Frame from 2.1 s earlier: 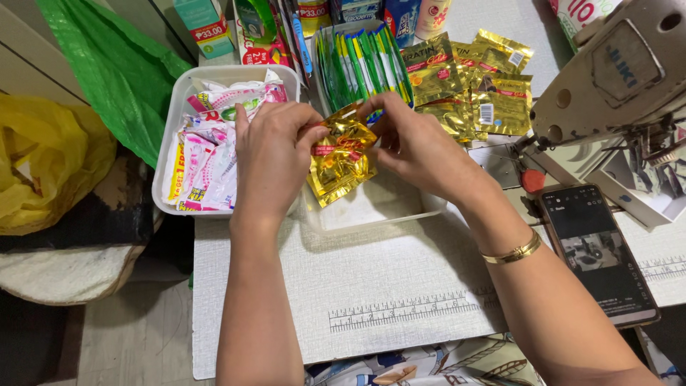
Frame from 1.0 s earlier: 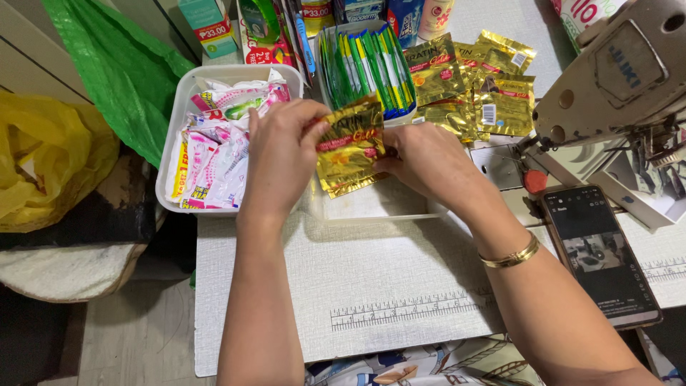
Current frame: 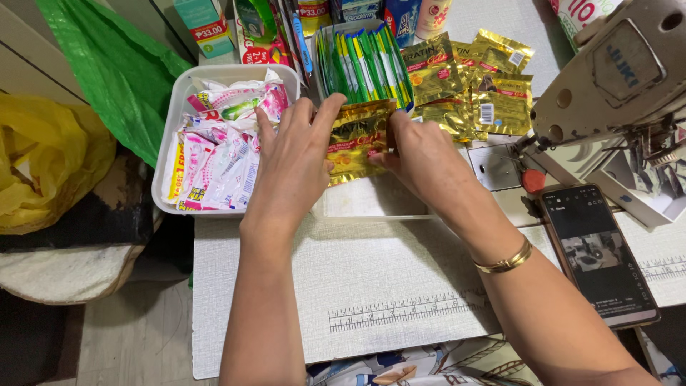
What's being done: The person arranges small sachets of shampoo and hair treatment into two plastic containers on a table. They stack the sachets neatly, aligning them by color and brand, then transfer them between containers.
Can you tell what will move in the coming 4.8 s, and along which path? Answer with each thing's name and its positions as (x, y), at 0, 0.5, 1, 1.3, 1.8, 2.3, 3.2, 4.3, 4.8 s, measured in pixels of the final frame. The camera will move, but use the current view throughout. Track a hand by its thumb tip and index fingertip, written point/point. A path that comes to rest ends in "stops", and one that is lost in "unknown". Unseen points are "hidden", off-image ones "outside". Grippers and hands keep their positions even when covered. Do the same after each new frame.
gold Keratin sachet: (357, 140) (356, 140) (357, 141) (357, 141) (355, 140) (357, 141) (361, 113) (354, 113) (357, 124)
gold Keratin sachet: (431, 69) (431, 69) (431, 69) (429, 69) (452, 45) (427, 62) (367, 150) (363, 176) (360, 181)
right hand: (374, 158)/(399, 137) (367, 158)/(382, 149) (440, 71)/(444, 68) (430, 100)/(441, 85) (479, 58)/(503, 39) (437, 76)/(428, 57) (387, 145)/(398, 138) (370, 172)/(364, 127) (383, 189)/(383, 168)

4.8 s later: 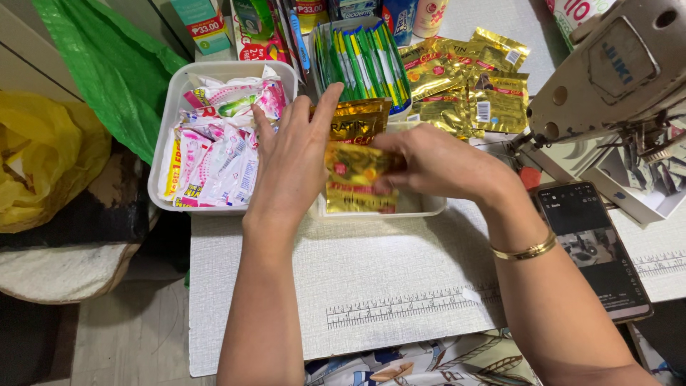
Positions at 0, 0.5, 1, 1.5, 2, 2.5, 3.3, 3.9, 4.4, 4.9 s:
gold Keratin sachet: (360, 178) (352, 156) (356, 144) (356, 142) (357, 144) (356, 144) hidden hidden hidden hidden
gold Keratin sachet: (429, 70) (429, 70) (429, 70) (429, 70) (432, 68) (475, 44) (365, 161) (357, 154) stops
gold Keratin sachet: hidden hidden hidden hidden hidden hidden (438, 81) (438, 81) (434, 79) (451, 56)
left hand: (307, 152)/(334, 82) (321, 173)/(338, 91) (323, 160)/(336, 87) (324, 161)/(336, 87) (326, 162)/(337, 87) (323, 160)/(336, 87) (314, 158)/(338, 86) (318, 166)/(338, 86) stops
right hand: (382, 186)/(383, 166) (373, 153)/(382, 137) (421, 79)/(433, 77) (435, 87)/(441, 72) (430, 92)/(456, 76) (519, 37)/(507, 31) (386, 163)/(387, 143) (381, 140)/(382, 122) (426, 98)/(438, 77) (464, 65)/(487, 41)

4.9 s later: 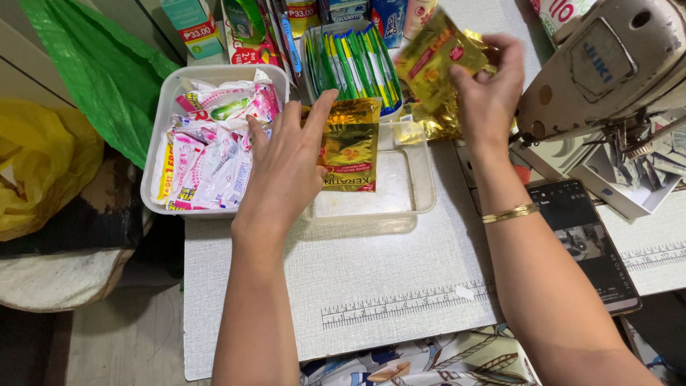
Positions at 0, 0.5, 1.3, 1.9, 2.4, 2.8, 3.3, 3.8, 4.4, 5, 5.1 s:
gold Keratin sachet: (439, 59) (432, 40) (361, 164) (345, 167) (347, 170) (348, 161) (348, 149) stops
gold Keratin sachet: hidden hidden (433, 110) (433, 110) (433, 110) (433, 110) (433, 110) (433, 110) (430, 111) (417, 82) (413, 74)
left hand: (314, 169)/(329, 91) (314, 169)/(329, 92) (312, 172)/(332, 93) (324, 190)/(331, 90) (308, 179)/(330, 90) (309, 179)/(329, 89) (308, 169)/(333, 87) (298, 166)/(331, 88) (303, 165)/(331, 88) (294, 163)/(332, 85) (294, 166)/(332, 88)
right hand: (452, 67)/(474, 44) (450, 42)/(440, 49) (381, 175)/(398, 161) (350, 169)/(362, 144) (356, 179)/(365, 172) (367, 185)/(358, 183) (365, 207)/(339, 184) (417, 121)/(420, 93) (450, 140)/(428, 101) (479, 26)/(476, 32) (465, 57)/(456, 62)

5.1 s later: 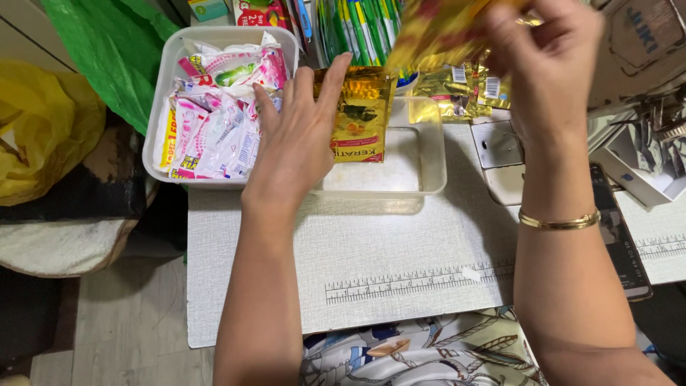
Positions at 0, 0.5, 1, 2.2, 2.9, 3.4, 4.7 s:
gold Keratin sachet: (445, 27) (372, 133) (354, 147) (356, 131) stops
gold Keratin sachet: (450, 33) (450, 33) (450, 33) (450, 33) (450, 33) (443, 49) (421, 71)
left hand: (301, 140)/(344, 55) (326, 160)/(339, 60) (333, 171)/(340, 57) (303, 146)/(342, 58) (305, 147)/(344, 55) (305, 151)/(344, 58) (312, 152)/(345, 60)
right hand: (494, 19)/(483, 25) (402, 126)/(409, 119) (364, 145)/(377, 146) (409, 86)/(403, 94) (415, 94)/(430, 60) (428, 80)/(447, 59) (452, 50)/(453, 27)

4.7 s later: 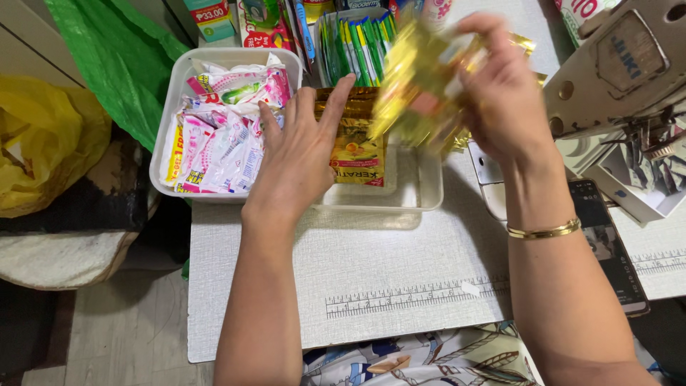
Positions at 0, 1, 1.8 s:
gold Keratin sachet: (420, 88) (356, 152) (354, 153)
left hand: (314, 163)/(347, 75) (330, 175)/(342, 74) (327, 171)/(339, 76)
right hand: (450, 67)/(451, 45) (373, 154)/(387, 137) (427, 132)/(429, 71)

